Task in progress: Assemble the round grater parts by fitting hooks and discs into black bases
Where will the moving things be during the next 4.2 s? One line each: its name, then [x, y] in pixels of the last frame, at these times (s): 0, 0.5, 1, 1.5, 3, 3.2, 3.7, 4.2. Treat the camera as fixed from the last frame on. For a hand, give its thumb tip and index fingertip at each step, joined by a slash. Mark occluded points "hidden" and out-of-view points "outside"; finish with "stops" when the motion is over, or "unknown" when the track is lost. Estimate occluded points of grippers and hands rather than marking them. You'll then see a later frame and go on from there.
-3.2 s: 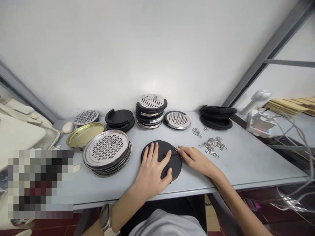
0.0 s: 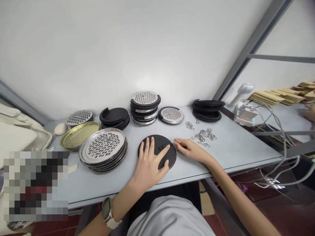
left hand: [165, 160]/[169, 145] [165, 161]/[170, 145] [165, 162]/[170, 145] [164, 162]/[170, 149] [171, 170]/[169, 150] [170, 170]/[169, 150] stops
right hand: [175, 144]/[182, 150] [175, 145]/[181, 150] [177, 147]/[184, 150] [177, 141]/[173, 140] [174, 143]/[180, 151] [174, 144]/[180, 150] [174, 143]/[179, 150] [172, 142]/[176, 149]

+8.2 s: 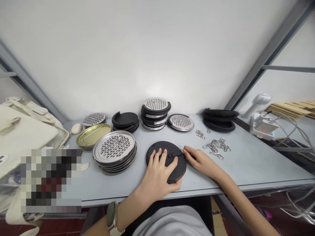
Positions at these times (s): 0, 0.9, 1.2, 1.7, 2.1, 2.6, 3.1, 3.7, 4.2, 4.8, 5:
right hand: [184, 152]/[190, 158] [184, 149]/[189, 156] [182, 150]/[187, 157] [182, 151]/[184, 157] [181, 150]/[183, 157] [183, 150]/[184, 158] stops

